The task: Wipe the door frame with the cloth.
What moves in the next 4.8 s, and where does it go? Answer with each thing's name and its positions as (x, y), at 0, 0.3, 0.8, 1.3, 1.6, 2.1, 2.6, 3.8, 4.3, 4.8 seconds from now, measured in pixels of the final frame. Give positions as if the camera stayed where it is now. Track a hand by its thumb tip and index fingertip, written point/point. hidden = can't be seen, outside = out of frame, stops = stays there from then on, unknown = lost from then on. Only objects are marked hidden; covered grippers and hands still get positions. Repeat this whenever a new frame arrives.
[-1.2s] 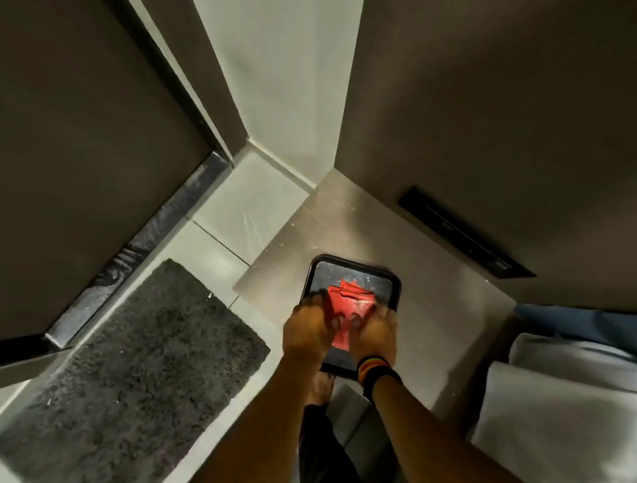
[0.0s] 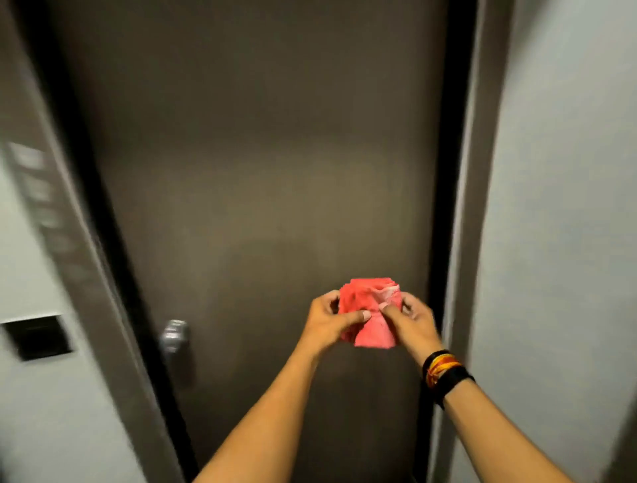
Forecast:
red cloth: (370, 311) (170, 235) (69, 321) (70, 328) (61, 279) outside outside (24, 181) (78, 334) (177, 352)
left hand: (362, 323)/(355, 311) (158, 243)/(153, 228) (51, 327)/(54, 308) (45, 321)/(46, 315) outside outside outside outside (65, 343)/(67, 338) (154, 351)/(159, 350)
right hand: (385, 313)/(381, 305) (194, 240)/(177, 229) (86, 320)/(93, 320) (57, 360)/(99, 316) (41, 300)/(69, 260) outside outside (3, 204)/(36, 165) (54, 369)/(85, 318) (230, 347)/(209, 350)

